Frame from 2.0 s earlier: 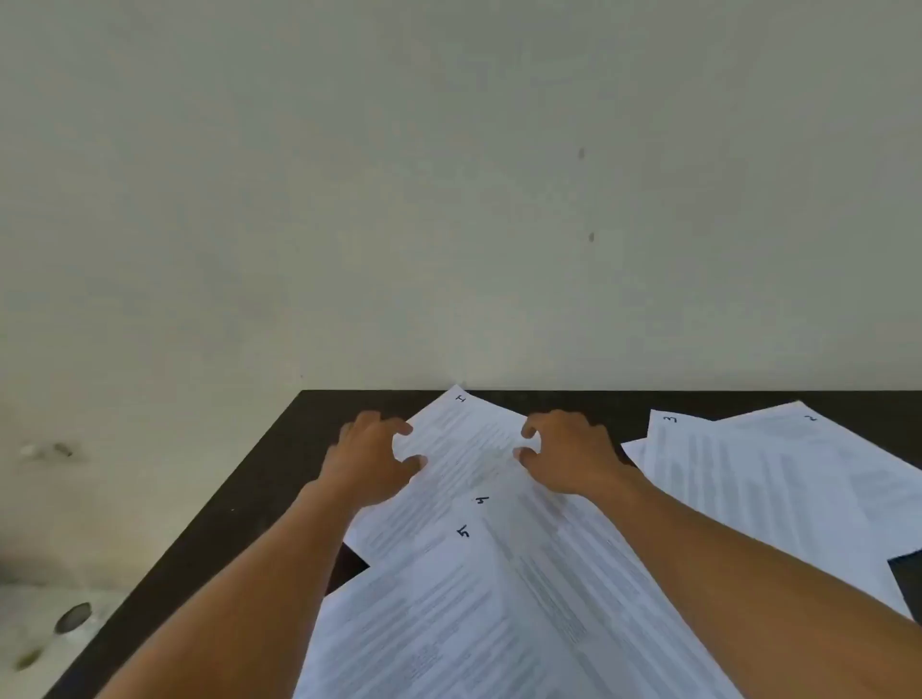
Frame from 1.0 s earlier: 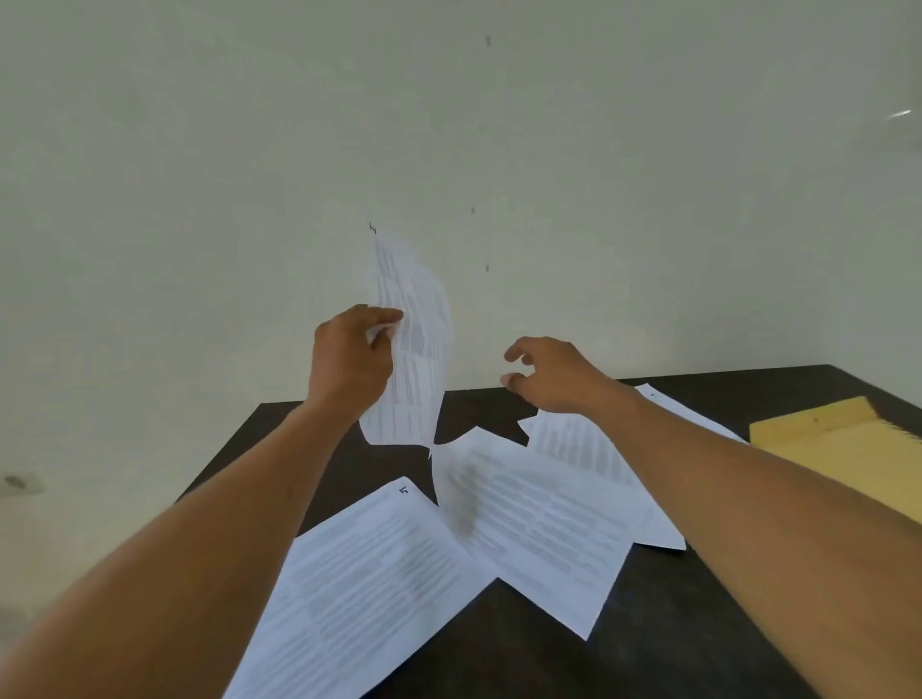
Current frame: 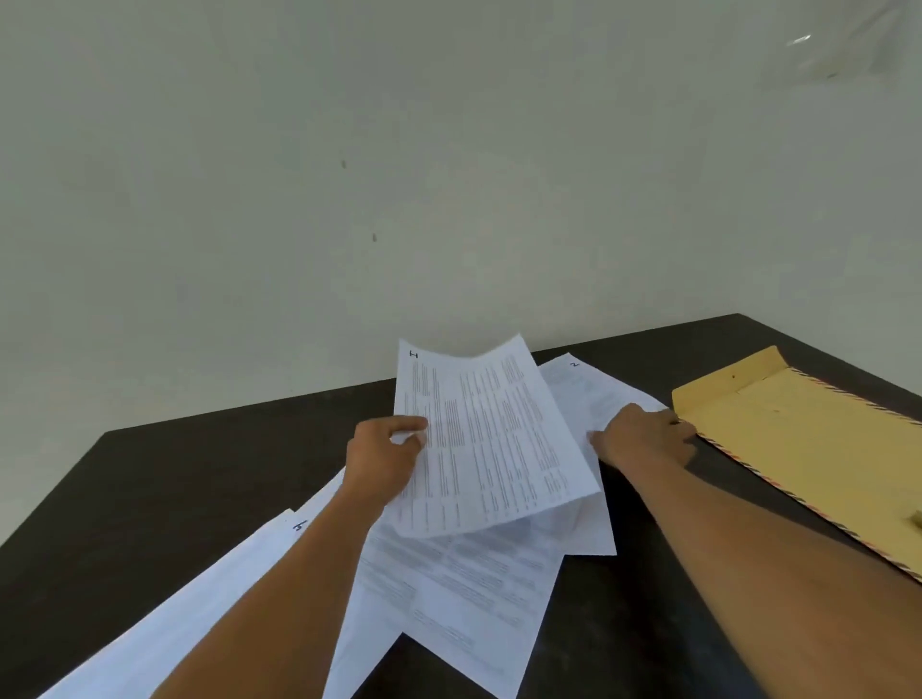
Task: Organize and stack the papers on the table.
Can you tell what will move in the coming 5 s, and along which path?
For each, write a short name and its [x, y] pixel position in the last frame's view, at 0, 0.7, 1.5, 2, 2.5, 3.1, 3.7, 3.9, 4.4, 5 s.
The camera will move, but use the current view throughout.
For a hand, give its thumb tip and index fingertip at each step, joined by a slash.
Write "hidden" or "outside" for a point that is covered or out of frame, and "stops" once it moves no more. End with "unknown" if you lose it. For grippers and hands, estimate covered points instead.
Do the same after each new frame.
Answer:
printed paper sheet marked 1: [483, 440] [480, 470] [448, 401] [444, 219] [414, 373] [356, 519] [378, 387] [379, 330] [396, 356] [241, 431]
printed paper sheet marked 2: [583, 401] [574, 391] [569, 243] [465, 406] [438, 571] [414, 517] [394, 473] [406, 424] [460, 536] [281, 574]
printed paper sheet marked 3: [583, 512] [583, 512] [583, 512] [583, 512] [583, 512] [583, 512] [504, 291] [503, 160] [599, 465] [258, 394]
left hand: [420, 431]/[424, 420] [424, 453]/[425, 440] [403, 365]/[414, 340] [326, 197]/[321, 146] [366, 395]/[345, 383] [285, 529]/[298, 513] [313, 431]/[323, 408] [312, 384]/[322, 354] [334, 379]/[326, 347] [214, 427]/[204, 400]
right hand: [597, 432]/[629, 429] [601, 410]/[622, 398] [626, 206]/[592, 164] [567, 189]/[538, 158] [496, 274]/[476, 279] [542, 449]/[563, 433] [557, 336]/[539, 308] [575, 257]/[556, 229] [476, 324]/[461, 299] [355, 335]/[339, 314]

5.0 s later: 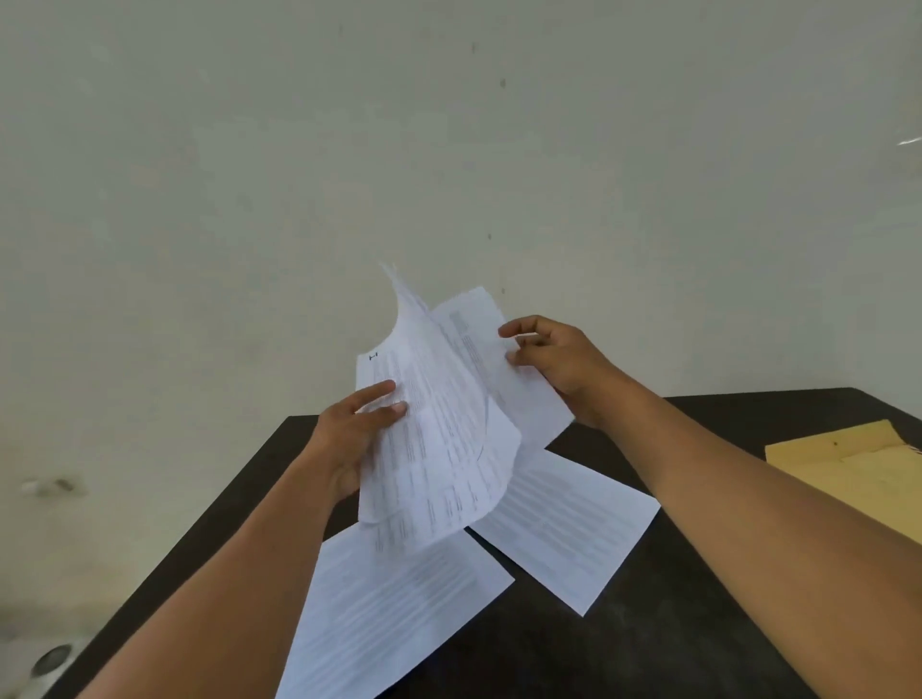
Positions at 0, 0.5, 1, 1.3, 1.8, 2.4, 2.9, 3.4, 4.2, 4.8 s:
printed paper sheet marked 1: [425, 411] [417, 513] [482, 422] [560, 348] [460, 447] [331, 492] [437, 431] [448, 458] [500, 371] [520, 438]
printed paper sheet marked 2: [439, 512] [440, 600] [502, 522] [594, 470] [489, 545] [345, 597] [431, 567] [479, 602] hidden hidden
printed paper sheet marked 4: [562, 519] [540, 503] [576, 454] [742, 353] [579, 454] hidden hidden hidden hidden hidden
printed paper sheet marked 5: [375, 605] [375, 605] [375, 605] [375, 605] [375, 605] [426, 622] [452, 639] [556, 506] hidden hidden
left hand: [413, 404]/[403, 388] [404, 475]/[408, 455] [487, 371]/[490, 343] [501, 328]/[498, 304] [418, 434]/[405, 413] [289, 469]/[292, 452] [382, 413]/[388, 397] [429, 444]/[430, 422] [465, 371]/[386, 303] [462, 429]/[451, 426]
right hand: [509, 356]/[499, 341] [569, 507]/[583, 487] [604, 451]/[587, 426] [640, 319]/[632, 324] [550, 409]/[546, 396] [495, 538]/[505, 505] [528, 537]/[526, 509] [563, 452]/[568, 426] [574, 374]/[560, 367] [585, 455]/[610, 432]

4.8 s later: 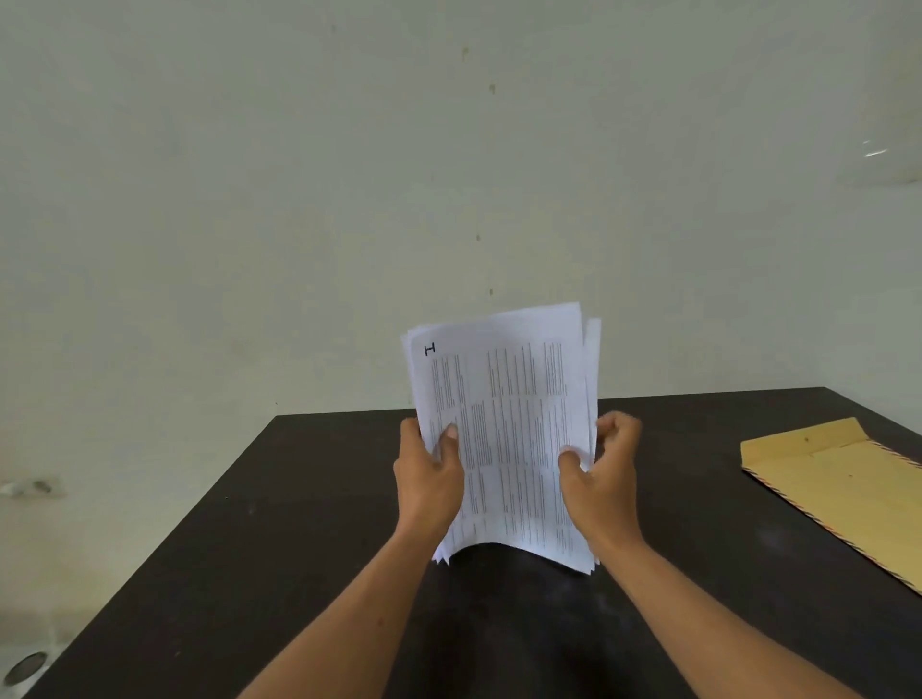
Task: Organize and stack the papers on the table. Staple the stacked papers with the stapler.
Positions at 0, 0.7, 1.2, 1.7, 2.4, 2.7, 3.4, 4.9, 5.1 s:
printed paper sheet marked 1: [507, 432] [514, 434] [518, 441] [522, 440] [519, 456] [533, 499] [574, 576] [632, 578] [609, 573]
small grey and yellow stapler: hidden hidden hidden hidden hidden hidden outside [654, 397] [624, 392]
left hand: [450, 423]/[440, 421] [437, 335]/[431, 343] [439, 358]/[426, 329] [457, 380]/[428, 348] [440, 430]/[444, 407] [447, 443]/[453, 432] [498, 501]/[493, 480] [570, 479]/[579, 453] [551, 482]/[561, 460]
right hand: [569, 448]/[593, 426] [573, 355]/[568, 343] [563, 370]/[583, 306] [593, 357]/[603, 305] [583, 436]/[572, 425] [593, 440]/[574, 441] [625, 529]/[607, 534] [639, 383]/[632, 381] [621, 368]/[616, 379]

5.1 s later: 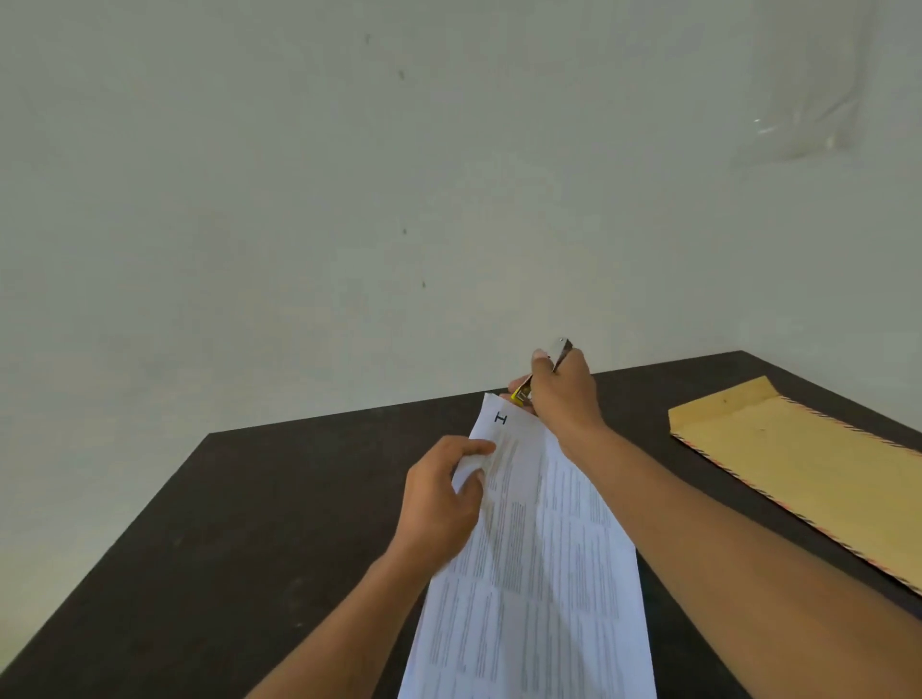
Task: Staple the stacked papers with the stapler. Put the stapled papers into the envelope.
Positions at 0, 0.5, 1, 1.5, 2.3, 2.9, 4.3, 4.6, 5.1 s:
printed paper sheet marked 1: [536, 555] [538, 558] [540, 565] [417, 585] [383, 577] [383, 577] [383, 577] [383, 577] [381, 594]
small grey and yellow stapler: [542, 375] [519, 374] [510, 379] [495, 466] [491, 518] stops
brown envelope with striped edges: [814, 473] [814, 473] [814, 473] [814, 473] [814, 473] [862, 468] [583, 534] stops
left hand: [482, 472]/[490, 448] [485, 468]/[494, 442] [485, 478]/[495, 453] [341, 526]/[343, 498] [356, 506]/[355, 476] [721, 499]/[717, 466] [438, 505]/[421, 494] [302, 587]/[289, 583] [309, 580]/[324, 564]
right hand: [543, 351]/[541, 362] [506, 357]/[510, 382] [498, 362]/[501, 390] [490, 470]/[509, 461] [522, 464]/[549, 458] [765, 513]/[776, 509] [490, 483]/[487, 488] [420, 571]/[428, 553] [431, 552]/[430, 548]

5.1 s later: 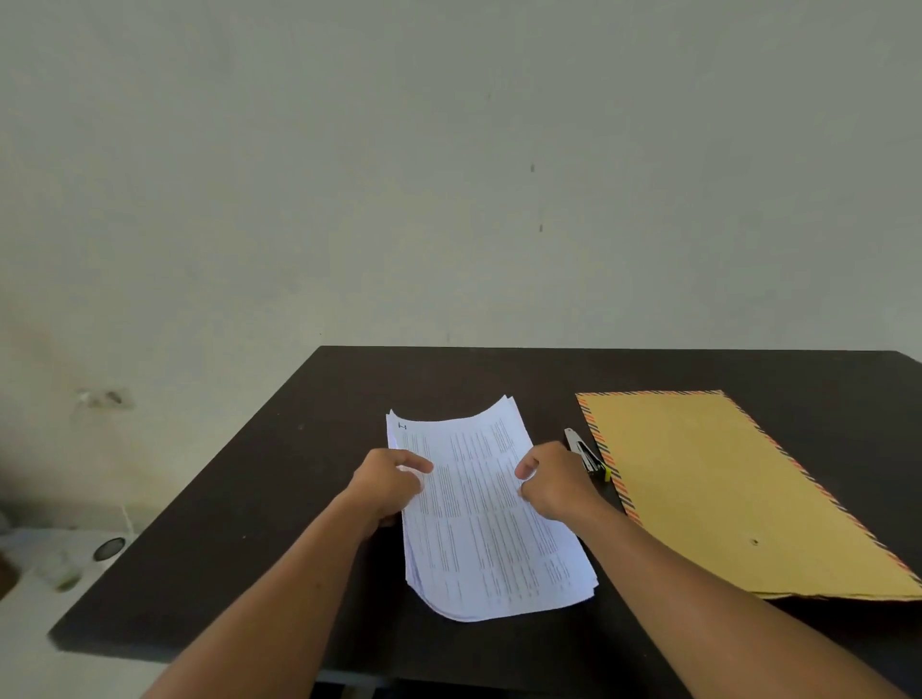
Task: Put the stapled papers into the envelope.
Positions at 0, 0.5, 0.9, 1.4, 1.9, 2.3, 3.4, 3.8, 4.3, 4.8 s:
printed paper sheet marked 1: [478, 507] [455, 403] [474, 420] [541, 436] [548, 410] [554, 406] outside outside outside outside
brown envelope with striped edges: [713, 483] [713, 483] [713, 483] [713, 483] [713, 483] [713, 483] [752, 492] [749, 463] [778, 474] [781, 478]
left hand: [417, 480]/[430, 470] [390, 426]/[406, 401] [429, 454]/[430, 424] [419, 450]/[407, 440] [441, 455]/[455, 438] [448, 451]/[462, 433] [728, 583]/[760, 579] [742, 554]/[765, 494] [781, 572]/[787, 487] [814, 617]/[792, 494]
right hand: [528, 482]/[526, 478] [540, 421]/[533, 415] [549, 424]/[553, 405] [621, 429]/[590, 413] [647, 426]/[624, 414] [650, 441]/[629, 425] outside outside outside outside

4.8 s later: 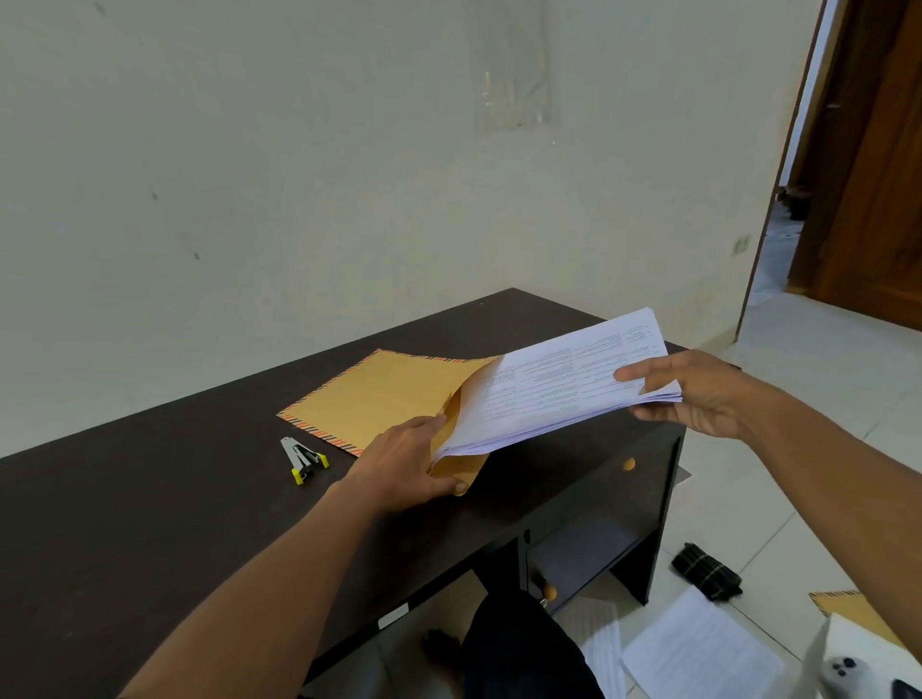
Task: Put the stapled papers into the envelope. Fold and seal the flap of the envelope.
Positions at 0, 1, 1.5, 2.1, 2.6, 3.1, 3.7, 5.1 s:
printed paper sheet marked 1: [555, 385] [493, 424] [475, 429] [459, 450] [456, 454] hidden hidden hidden
brown envelope with striped edges: [386, 404] [397, 397] [392, 397] [380, 397] [382, 399] [399, 410] [487, 411] [431, 514]
left hand: [466, 486]/[442, 410] [484, 485]/[463, 415] [485, 494]/[460, 409] [484, 506]/[461, 421] [477, 503]/[457, 438] [452, 499]/[418, 480] [406, 449]/[370, 482] [366, 476]/[385, 466]
right hand: [618, 383]/[615, 369] [576, 407]/[562, 402] [503, 410]/[506, 405] [487, 412]/[485, 418] [498, 411]/[486, 417] [509, 450]/[483, 448] [463, 472]/[446, 461] [396, 442]/[410, 442]

